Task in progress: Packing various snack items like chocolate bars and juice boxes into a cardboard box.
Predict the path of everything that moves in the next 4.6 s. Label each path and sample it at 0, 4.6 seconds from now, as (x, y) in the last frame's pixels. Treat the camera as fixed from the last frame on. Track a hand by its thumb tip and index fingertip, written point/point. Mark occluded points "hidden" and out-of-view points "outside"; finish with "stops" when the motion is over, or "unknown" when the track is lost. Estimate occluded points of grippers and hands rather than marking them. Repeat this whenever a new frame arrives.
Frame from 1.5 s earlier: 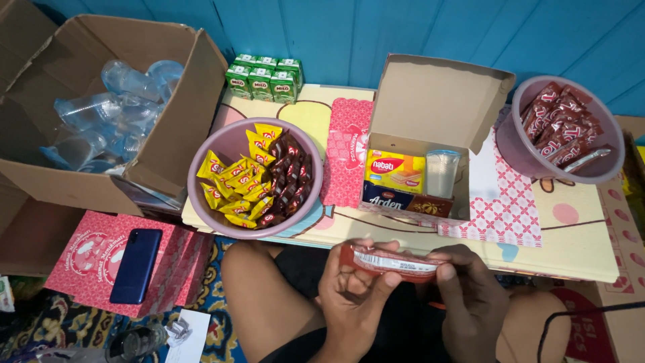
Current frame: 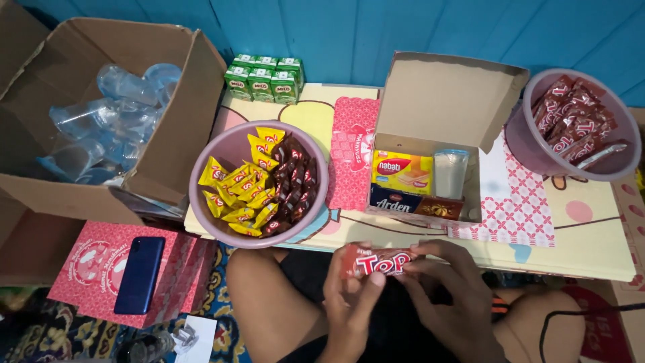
red-brown Top chocolate bar: (381, 262) (377, 154)
right hand: (404, 278)/(409, 266) (429, 211)/(425, 218)

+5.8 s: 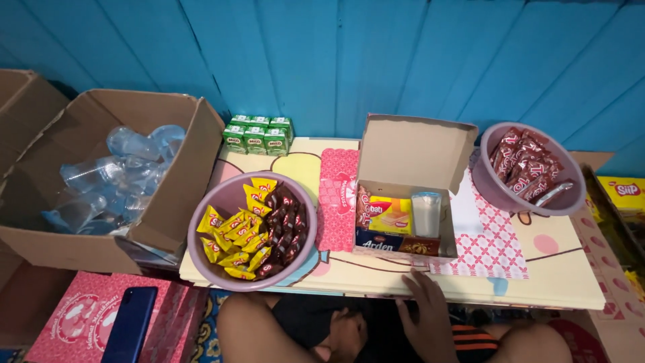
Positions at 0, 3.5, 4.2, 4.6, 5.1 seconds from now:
yellow Siip snack packet: hidden (211, 196) (371, 255) (410, 283) (421, 305)
right hand: (398, 304)/(404, 278) (237, 193)/(227, 186) (413, 254)/(425, 240) (448, 285)/(458, 277) (461, 300)/(463, 284)

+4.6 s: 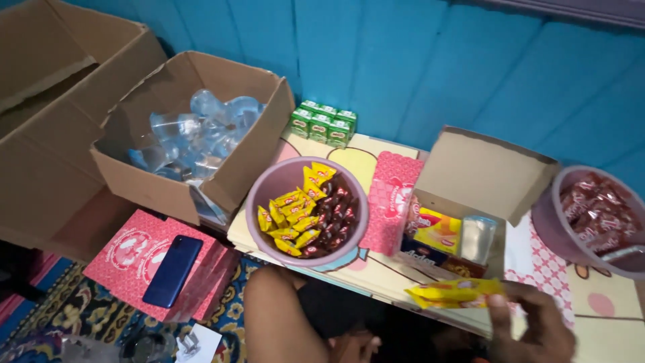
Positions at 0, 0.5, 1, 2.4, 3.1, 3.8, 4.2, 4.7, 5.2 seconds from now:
yellow Siip snack packet: (456, 293) (464, 316) (489, 330) (478, 312) (508, 283) (488, 267) (499, 293) (506, 307) (504, 312)
left hand: (375, 344)/(376, 349) (398, 357)/(407, 352) (468, 351)/(458, 331) (458, 314)/(451, 300) (488, 305)/(483, 275) (489, 277)/(472, 252) (497, 315)/(503, 264) (485, 316)/(497, 274) (476, 322)/(487, 281)
right hand: (496, 303)/(508, 297) (508, 321)/(512, 306) (535, 344)/(532, 333) (517, 321)/(511, 316) (546, 283)/(542, 281) (498, 300)/(503, 261) (518, 315)/(521, 269) (523, 350)/(525, 295) (528, 360)/(528, 300)

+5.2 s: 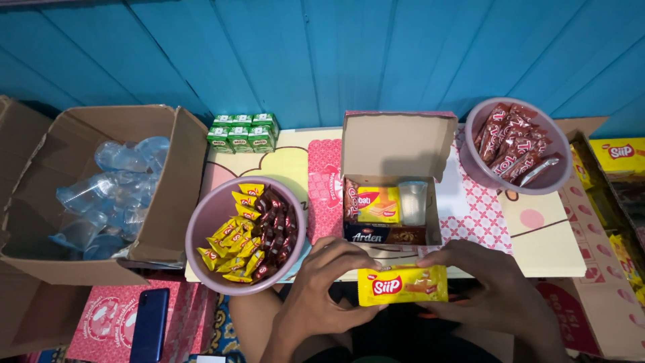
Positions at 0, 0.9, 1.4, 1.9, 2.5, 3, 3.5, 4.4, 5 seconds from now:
yellow Siip snack packet: (403, 285) (401, 266) (399, 268) (389, 259) (395, 263) stops
left hand: (376, 306)/(375, 270) (383, 284)/(382, 261) (378, 283)/(384, 268) (372, 274)/(366, 256) (366, 275)/(368, 253) (377, 283)/(368, 258) (372, 277)/(370, 253) (365, 275)/(361, 265) (365, 278)/(362, 267)
right hand: (436, 315)/(425, 266) (406, 297)/(420, 244) (400, 274)/(419, 228) (408, 282)/(419, 233) (412, 279)/(404, 248) (400, 281)/(400, 250) (403, 281)/(411, 239) (396, 279)/(407, 247) (405, 282)/(419, 254)

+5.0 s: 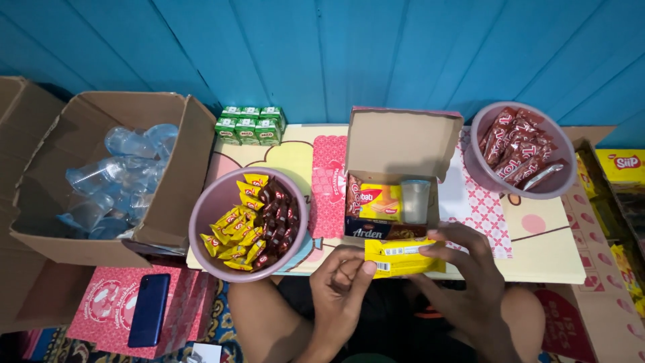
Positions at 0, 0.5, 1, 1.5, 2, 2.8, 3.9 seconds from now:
yellow Siip snack packet: (404, 257) (383, 271) (391, 273) (394, 266) (396, 266) (407, 249) (412, 238)
left hand: (372, 270)/(369, 259) (371, 265)/(361, 243) (380, 267)/(377, 259) (389, 269)/(385, 253) (383, 263)/(382, 258) (394, 270)/(387, 257) (391, 268)/(385, 255)
right hand: (411, 277)/(427, 249) (400, 285)/(414, 249) (407, 270)/(409, 264) (406, 272)/(409, 270) (407, 268)/(408, 268) (424, 261)/(430, 241) (411, 265)/(428, 236)

